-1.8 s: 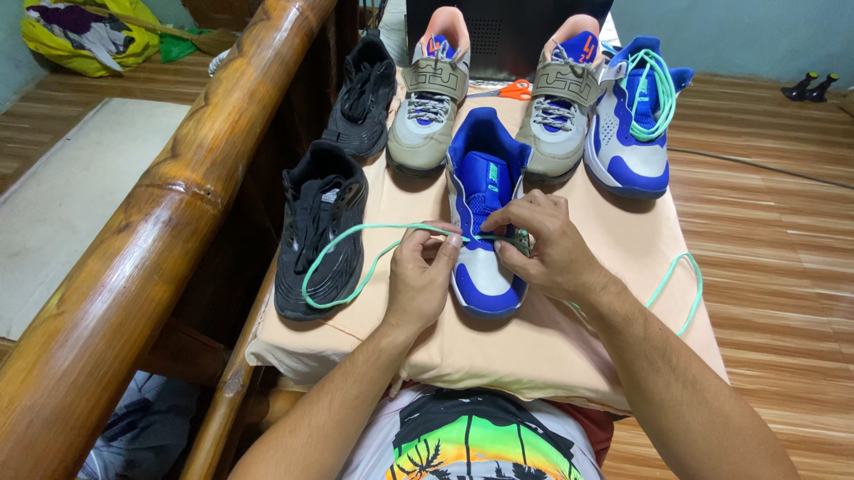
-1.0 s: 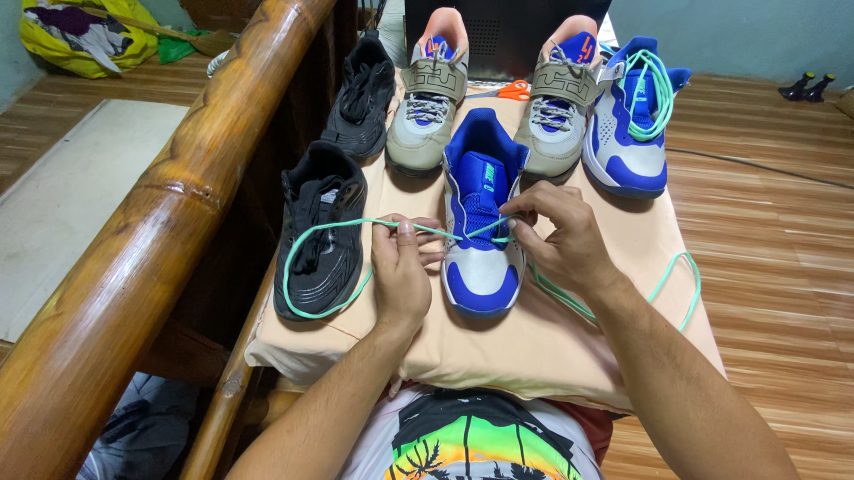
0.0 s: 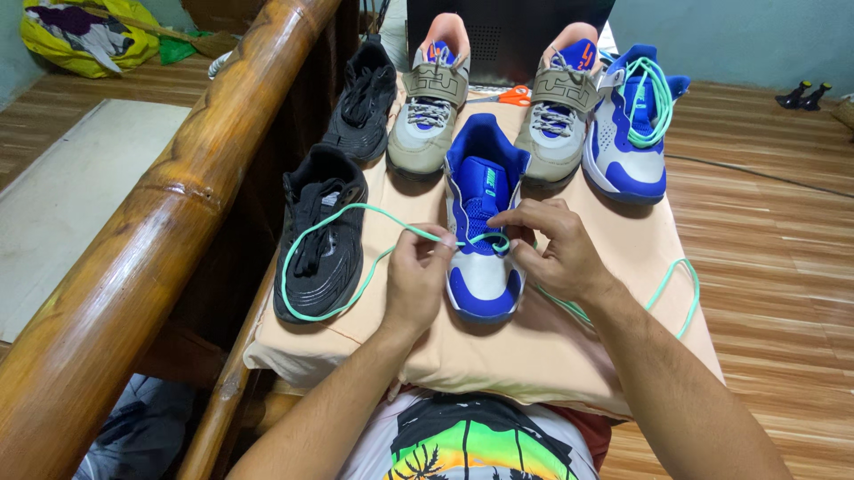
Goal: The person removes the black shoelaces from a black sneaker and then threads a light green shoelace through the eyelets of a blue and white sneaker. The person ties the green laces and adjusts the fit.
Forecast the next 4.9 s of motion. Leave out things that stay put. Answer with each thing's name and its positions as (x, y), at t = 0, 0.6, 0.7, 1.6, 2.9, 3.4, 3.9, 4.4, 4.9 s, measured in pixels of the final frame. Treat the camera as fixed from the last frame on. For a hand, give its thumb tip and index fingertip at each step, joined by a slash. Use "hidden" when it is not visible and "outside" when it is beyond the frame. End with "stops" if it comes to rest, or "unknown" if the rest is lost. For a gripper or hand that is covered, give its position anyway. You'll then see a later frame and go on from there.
left hand: (443, 236)/(443, 235) (405, 226)/(414, 230) (404, 225)/(415, 231) (449, 232)/(441, 239) (410, 230)/(416, 231) (452, 239)/(447, 241) (434, 235)/(437, 237) (437, 233)/(440, 236) (450, 240)/(447, 244)
right hand: (518, 243)/(494, 225) (515, 250)/(489, 222) (512, 251)/(490, 223) (516, 248)/(513, 226) (513, 251)/(513, 241) (532, 239)/(528, 237) (514, 239)/(513, 236) stops

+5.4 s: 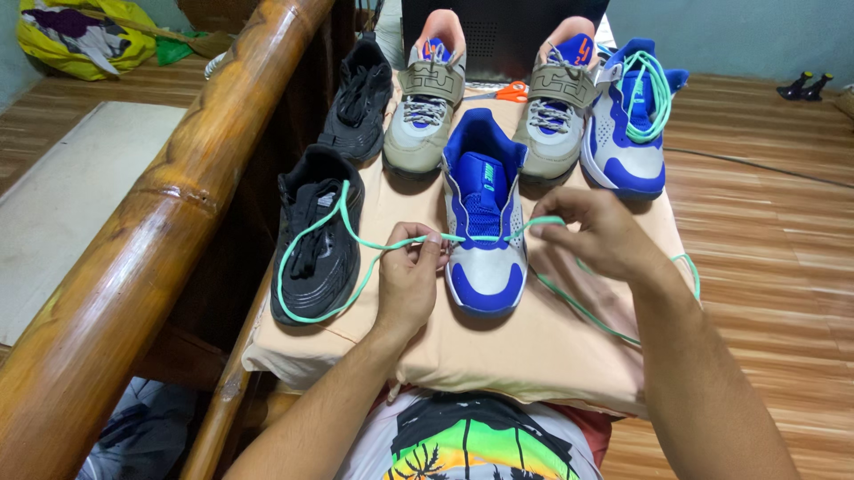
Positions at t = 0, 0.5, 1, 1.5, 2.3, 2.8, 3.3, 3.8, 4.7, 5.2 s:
light green shoelace: (478, 239) (483, 238) (486, 237) (488, 239) (491, 237) (490, 239) (490, 238) (487, 237) (492, 237) (528, 235)
left hand: (434, 234)/(434, 237) (448, 235)/(448, 236) (462, 241)/(458, 243) (461, 237)/(456, 244) (405, 210)/(402, 209) (363, 201)/(364, 228) (364, 253)/(354, 284) (390, 256)/(389, 249) (444, 220)/(441, 222) (516, 220)/(517, 216)
right hand: (536, 231)/(537, 223) (565, 227)/(559, 183) (539, 236)/(521, 218) (563, 235)/(566, 244) (608, 206)/(615, 177) (565, 284)/(568, 281) (560, 281)/(571, 278) (560, 270)/(563, 267) (579, 216)/(572, 212) (529, 201)/(522, 195)

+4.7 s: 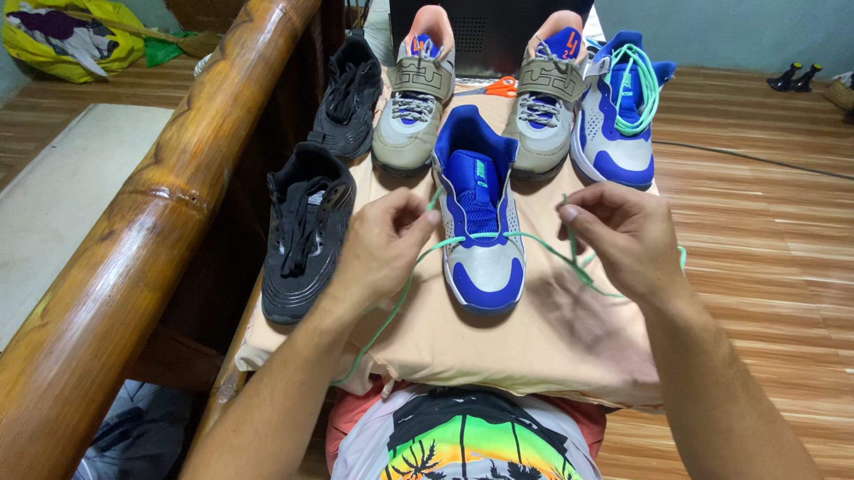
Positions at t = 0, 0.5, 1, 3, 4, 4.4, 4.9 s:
light green shoelace: (480, 235) (514, 232) (516, 235) (518, 161) (473, 172) (456, 188) (439, 179)
left hand: (432, 219)/(429, 221) (502, 218)/(503, 213) (499, 215)/(510, 211) outside (442, 208)/(449, 230) (388, 160)/(389, 167) (450, 213)/(455, 225)
right hand: (565, 213)/(559, 209) (514, 198)/(508, 192) (509, 201)/(506, 195) (555, 218)/(540, 219) (495, 150)/(502, 110) (513, 227)/(499, 207) (474, 161)/(450, 121)

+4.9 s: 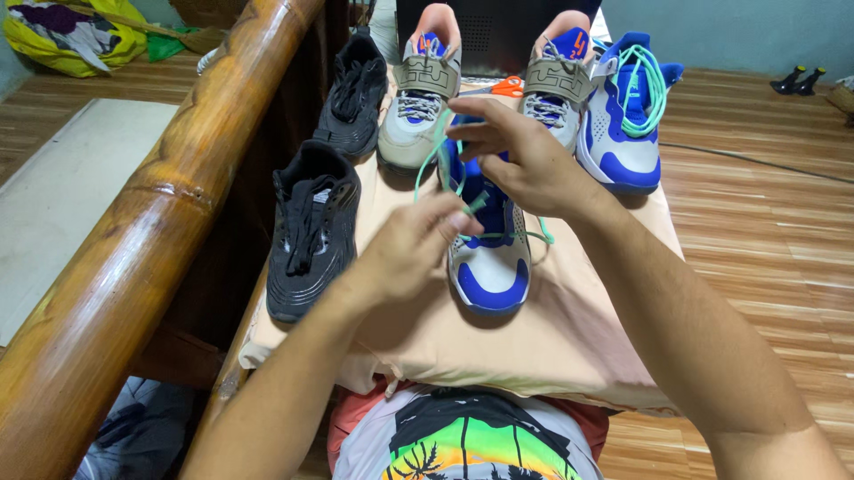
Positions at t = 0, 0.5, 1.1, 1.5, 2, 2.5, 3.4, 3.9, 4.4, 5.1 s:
light green shoelace: (447, 180) (448, 188) (442, 194) (430, 198) (424, 195) (420, 181) (480, 164) (499, 119) (494, 140) (508, 139)
left hand: (458, 214)/(463, 226) (460, 231)/(455, 229) (453, 241)/(447, 235) (434, 244)/(430, 238) (417, 244)/(412, 237) (445, 57)/(466, 78) (518, 40)/(542, 62) (513, 60)/(526, 96) (511, 81)/(522, 121) (531, 61)/(540, 94)
right hand: (482, 162)/(459, 121) (504, 231)/(496, 214) (503, 227)/(507, 217) (505, 228)/(510, 219) (506, 226)/(510, 217) (486, 180)/(484, 131) (524, 23)/(509, 24) unknown

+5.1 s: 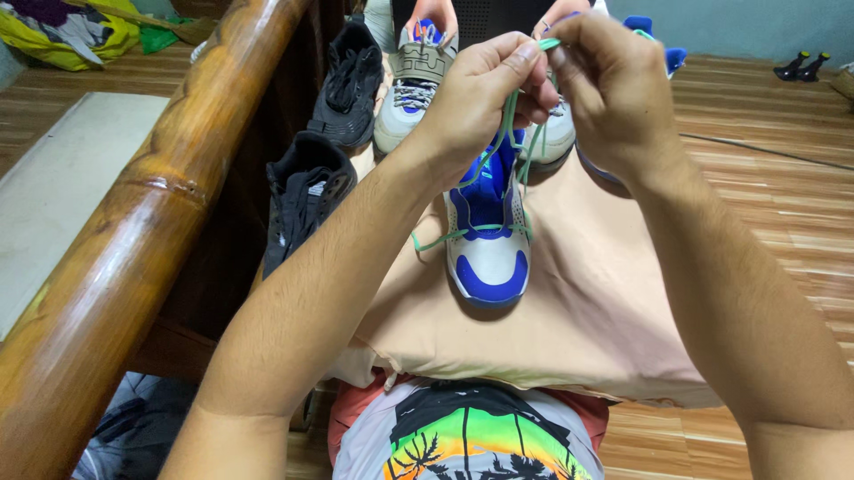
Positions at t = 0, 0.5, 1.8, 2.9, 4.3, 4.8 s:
light green shoelace: (507, 127) (503, 139) (505, 141) (494, 131) (493, 156) (497, 160)
left hand: (531, 44)/(541, 79) (517, 88)/(529, 120) (505, 98)/(517, 129) (491, 96)/(506, 121) (496, 159)/(498, 175) (499, 161)/(497, 186)
right hand: (552, 50)/(540, 44) outside outside (494, 30)/(490, 34) (507, 244)/(500, 209) (500, 247)/(497, 210)

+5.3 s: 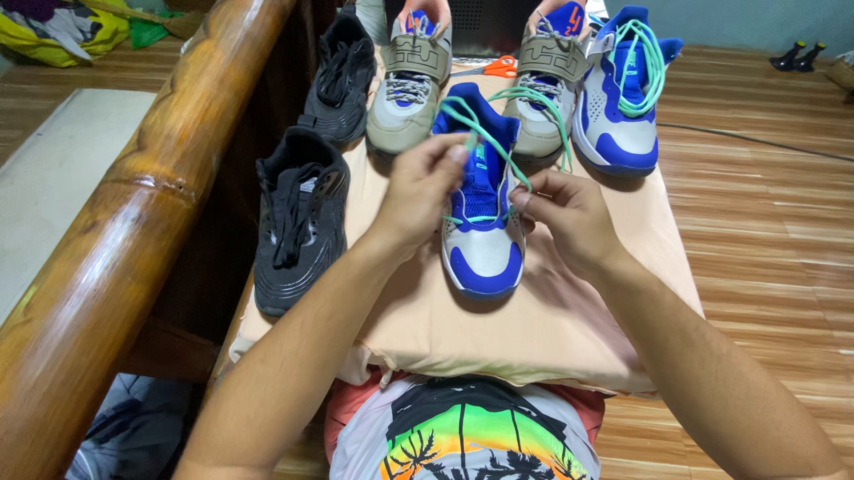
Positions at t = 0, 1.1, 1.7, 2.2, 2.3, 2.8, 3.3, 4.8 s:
light green shoelace: (500, 153) (509, 218) (506, 218) (508, 221) (509, 221) (495, 219) (480, 218) (483, 226)
left hand: (468, 150)/(483, 143) (486, 221)/(484, 208) (487, 218)/(483, 212) (485, 219)/(477, 216) (485, 218)/(478, 215) (483, 212)/(478, 209) (456, 226)/(442, 228) (485, 140)/(488, 134)
right hand: (518, 198)/(511, 200) (523, 234)/(522, 205) (512, 227)/(510, 208) (523, 217)/(517, 216) (526, 214)/(516, 218) (507, 222)/(511, 214) (511, 219)/(515, 216) (533, 212)/(515, 198)

